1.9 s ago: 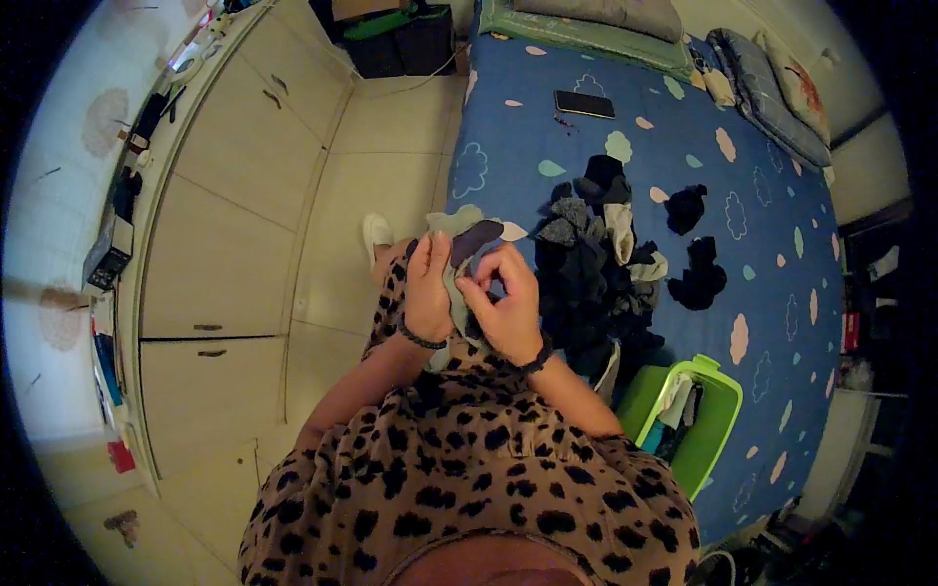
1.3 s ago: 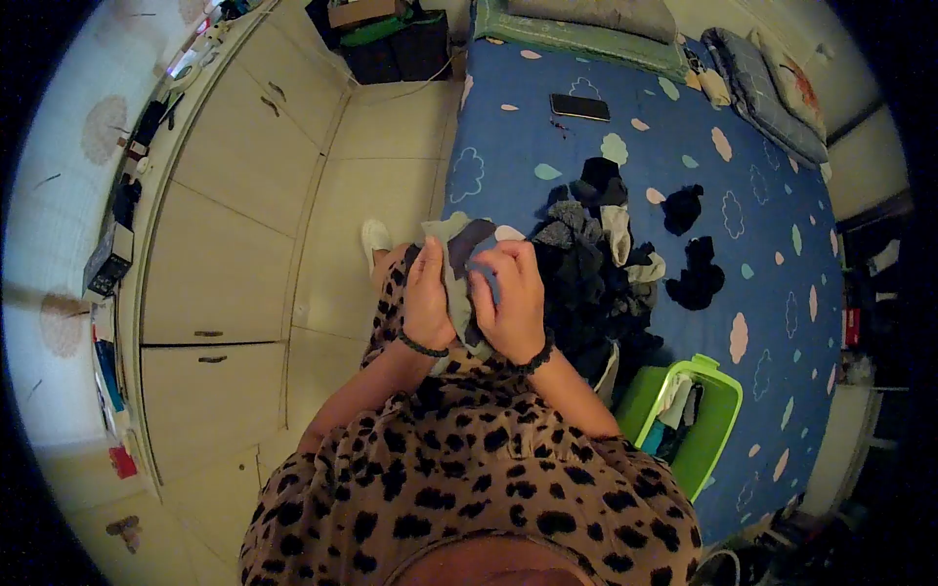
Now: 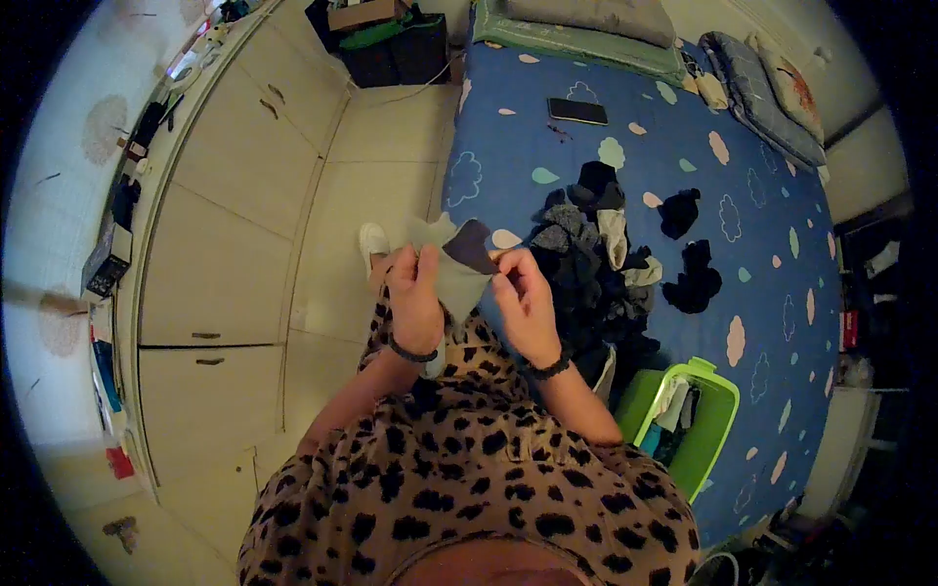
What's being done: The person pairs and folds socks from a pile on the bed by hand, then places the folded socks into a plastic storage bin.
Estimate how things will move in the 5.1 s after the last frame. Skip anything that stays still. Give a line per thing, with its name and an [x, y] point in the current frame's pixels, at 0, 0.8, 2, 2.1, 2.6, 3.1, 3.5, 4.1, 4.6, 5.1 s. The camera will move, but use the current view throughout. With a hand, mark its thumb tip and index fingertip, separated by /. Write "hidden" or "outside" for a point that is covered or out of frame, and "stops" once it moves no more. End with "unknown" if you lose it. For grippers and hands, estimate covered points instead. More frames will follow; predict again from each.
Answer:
pale green socks with purple patches: [460, 272] [470, 285] [429, 283] [426, 279] [439, 265] [425, 282] [431, 286] [422, 285] [397, 291] [414, 310]
left hand: [424, 247]/[431, 258] [454, 267]/[445, 254] [394, 256]/[407, 258] [391, 257]/[404, 260] [407, 268]/[409, 270] [376, 262]/[383, 262] [387, 263]/[387, 262] [384, 251]/[416, 236] [369, 248]/[407, 238] [406, 265]/[414, 255]
right hand: [492, 276]/[499, 273] [483, 275]/[482, 263] [474, 306]/[477, 307] [475, 302]/[478, 298] [449, 327]/[455, 326] [457, 320]/[452, 318] [462, 331]/[460, 311] [489, 305]/[495, 271] [414, 326]/[410, 300] [414, 363]/[418, 372]

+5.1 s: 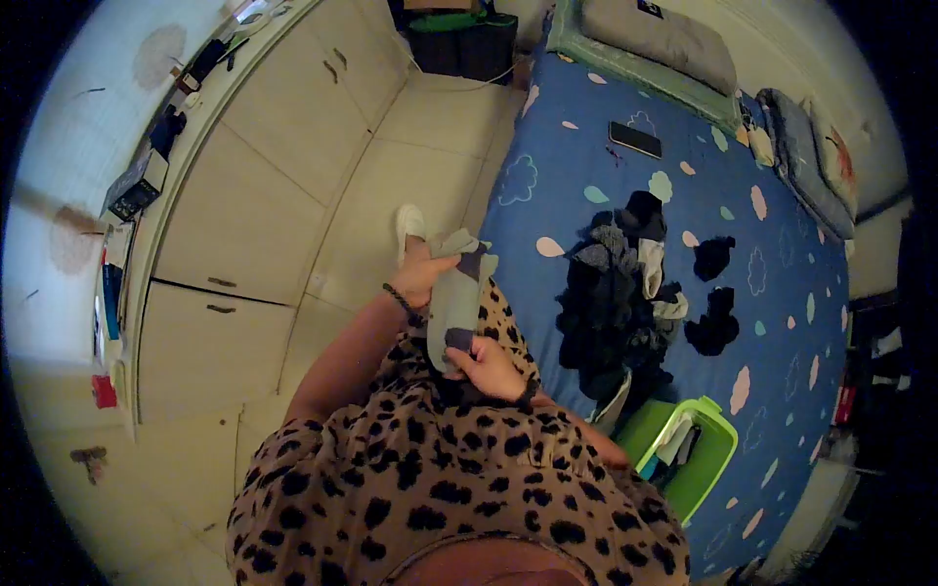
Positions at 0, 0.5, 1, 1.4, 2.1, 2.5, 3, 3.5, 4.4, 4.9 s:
pale green socks with purple patches: [457, 297] [438, 277] [460, 298] [461, 303] [462, 342] [478, 332] [459, 301] [459, 299] [458, 289] [463, 286]
left hand: [457, 252]/[465, 244] [407, 232]/[411, 221] [436, 309]/[438, 287] [446, 327]/[445, 320] [480, 282]/[465, 244] [485, 284]/[461, 246] [456, 243]/[451, 236] [450, 245]/[443, 234] [444, 335]/[439, 316] [453, 345]/[457, 325]
right hand: [449, 349]/[449, 360] [469, 321]/[482, 288] [471, 284]/[463, 259] [473, 258]/[477, 245] [460, 255]/[464, 252] [493, 248]/[493, 252] [467, 251]/[479, 238] [482, 248]/[482, 231] [458, 327]/[462, 315] [467, 319]/[471, 305]

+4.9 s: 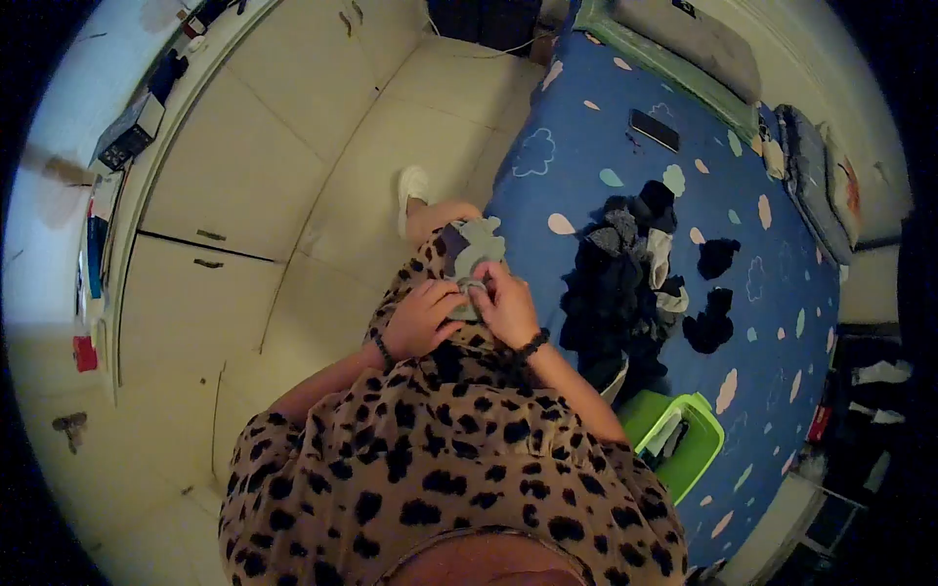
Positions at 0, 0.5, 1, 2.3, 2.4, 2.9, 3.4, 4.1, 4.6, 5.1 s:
pale green socks with purple patches: [473, 256] [474, 248] [471, 245] [567, 290] [597, 333] [658, 455] hidden hidden hidden hidden
left hand: [458, 318]/[465, 297] [452, 284]/[451, 274] [447, 274]/[448, 263] [538, 281]/[540, 252] [565, 323]/[575, 295] [602, 427]/[630, 403] [565, 341]/[566, 340] [571, 283]/[569, 274] [591, 244]/[609, 233] [591, 244]/[596, 237]
right hand: [474, 292]/[480, 277] [472, 280]/[476, 272] [468, 290]/[468, 281] [556, 302]/[579, 290] [571, 347]/[594, 333] [653, 461]/[667, 455] [645, 485]/[645, 485] [669, 393]/[672, 398] [600, 313]/[600, 296] [623, 264]/[639, 233]

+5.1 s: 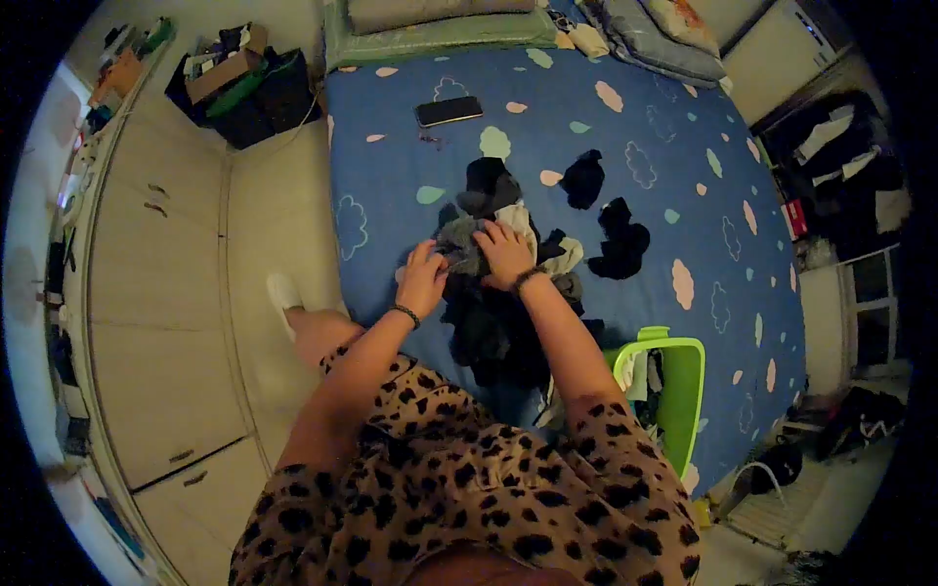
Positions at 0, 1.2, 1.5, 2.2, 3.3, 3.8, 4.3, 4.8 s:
gray speckled sock: [460, 255] [408, 395] [397, 398] [410, 403] [361, 385] [366, 380] [372, 373] [368, 368]
gray speckled sock: [459, 233] [386, 375] [381, 378] [400, 383] [356, 428] [356, 428] [327, 357] [334, 332]
left hand: [442, 276]/[441, 268] [372, 433]/[373, 421] [367, 433]/[361, 416] [385, 428]/[381, 418] [327, 390]/[327, 381] [314, 399]/[311, 385] [308, 386]/[317, 384] [356, 389]/[339, 370]
right hand: [485, 269]/[478, 233] [434, 352]/[439, 357] [489, 369]/[473, 364] [564, 579]/[535, 578] [384, 359]/[383, 348] [400, 336]/[384, 325] [383, 382]/[374, 352] [385, 362]/[383, 333]

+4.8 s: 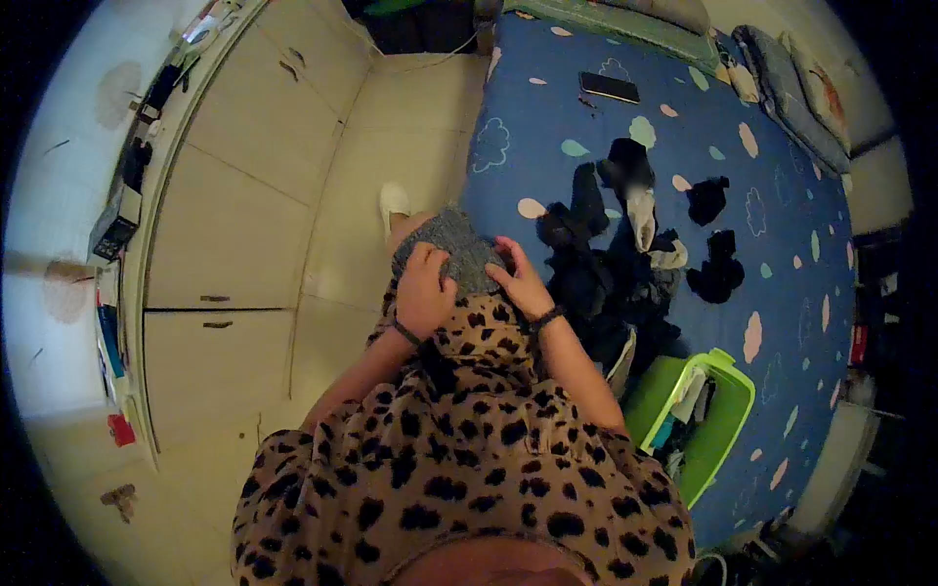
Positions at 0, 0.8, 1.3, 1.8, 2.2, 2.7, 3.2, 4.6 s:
gray speckled sock: [469, 268] [470, 275] [486, 291] [489, 300] [473, 301] [480, 261] [501, 301] [492, 266]
left hand: [451, 281]/[444, 255] [432, 276]/[443, 255] [463, 307]/[477, 281] [448, 284]/[470, 283] [444, 273]/[465, 268] [469, 238]/[474, 232] [503, 273]/[516, 261] [452, 238]/[450, 229]
right hand: [486, 270]/[494, 244] [511, 259]/[496, 244] [500, 280]/[481, 264] [516, 278]/[507, 258] [492, 298]/[492, 284] [491, 301]/[501, 290] [511, 308]/[515, 285] [528, 273]/[535, 259]

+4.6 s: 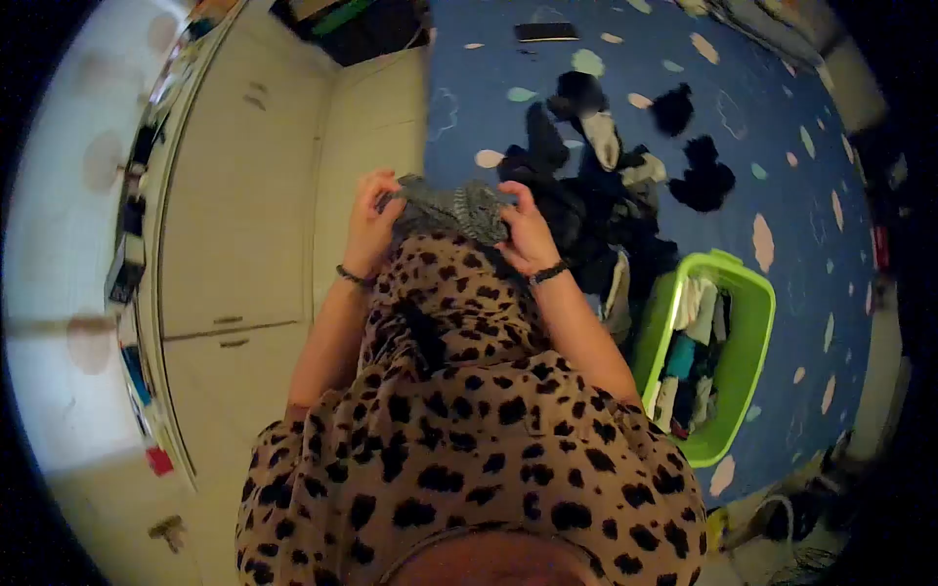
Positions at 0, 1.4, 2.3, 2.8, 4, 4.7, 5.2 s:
gray speckled sock: [457, 211] [431, 273] [440, 253] [442, 254] [436, 262] stops
gray speckled sock: [410, 200] [410, 200] [410, 200] [410, 200] [410, 200] [405, 216] [386, 223]
left hand: [407, 189]/[404, 181] [397, 280]/[393, 268] [379, 264]/[393, 257] [391, 280]/[383, 276] [403, 276]/[392, 272] [371, 228]/[377, 230] [345, 236]/[352, 232]
right hand: [499, 212]/[504, 197] [464, 244]/[480, 213] [476, 241]/[479, 212] [489, 220]/[473, 210] [462, 228]/[475, 214] [427, 174]/[429, 176] [409, 185]/[417, 177]

